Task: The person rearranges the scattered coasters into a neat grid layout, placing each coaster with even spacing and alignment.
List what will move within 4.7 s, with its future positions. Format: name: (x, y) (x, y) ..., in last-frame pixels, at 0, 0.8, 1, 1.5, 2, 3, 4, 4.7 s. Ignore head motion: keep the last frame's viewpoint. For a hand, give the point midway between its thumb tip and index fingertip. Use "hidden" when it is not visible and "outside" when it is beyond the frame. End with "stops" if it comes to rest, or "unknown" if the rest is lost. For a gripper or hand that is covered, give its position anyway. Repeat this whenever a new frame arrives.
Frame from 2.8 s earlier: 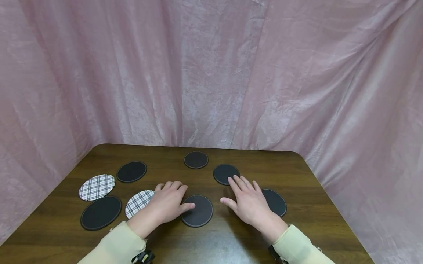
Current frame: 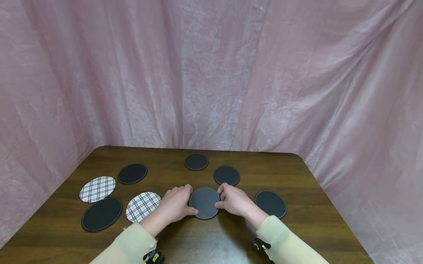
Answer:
dark brown round coaster: (204, 203) (207, 199) stops
left hand: (194, 204) (196, 199) (196, 199) (197, 194) (196, 195) (205, 181) (214, 174) (213, 178)
right hand: (215, 199) (217, 196) (217, 195) (217, 192) (217, 192) (234, 181) (237, 174) (236, 177)

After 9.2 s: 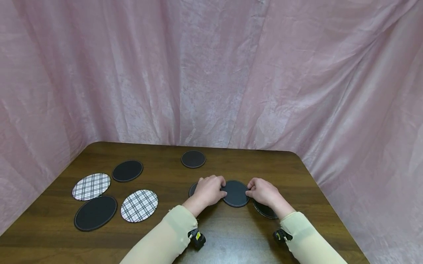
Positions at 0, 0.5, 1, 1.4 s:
left hand: (223, 189) (222, 188) (223, 188) (217, 179)
right hand: (245, 190) (245, 190) (243, 187) (239, 177)

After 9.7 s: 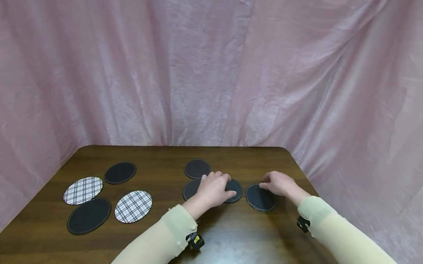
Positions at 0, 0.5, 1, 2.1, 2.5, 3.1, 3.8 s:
black round coaster: (260, 197) (260, 198) (261, 198) (262, 198) (261, 196) (253, 184) (233, 171)
left hand: (231, 187) (246, 205) (248, 205) (248, 199) (248, 193) (240, 182) (220, 170)
right hand: (258, 182) (262, 186) (263, 187) (268, 189) (269, 188) (261, 179) (241, 167)

